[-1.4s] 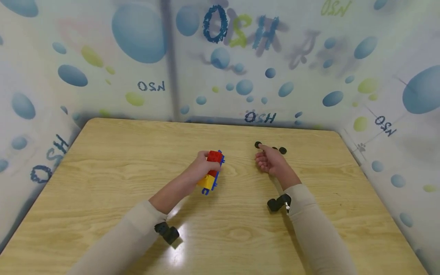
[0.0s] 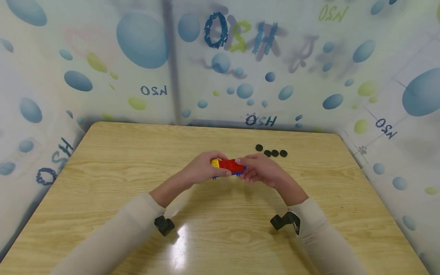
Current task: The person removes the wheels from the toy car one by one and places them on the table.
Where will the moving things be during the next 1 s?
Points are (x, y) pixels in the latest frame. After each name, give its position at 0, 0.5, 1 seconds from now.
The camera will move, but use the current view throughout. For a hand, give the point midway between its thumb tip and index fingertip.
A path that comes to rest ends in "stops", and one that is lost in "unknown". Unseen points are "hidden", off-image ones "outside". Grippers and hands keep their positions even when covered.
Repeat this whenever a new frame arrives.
red, yellow and blue toy block car: (228, 168) (226, 150) (221, 148)
left hand: (226, 167) (214, 146) (209, 145)
right hand: (232, 163) (234, 146) (229, 144)

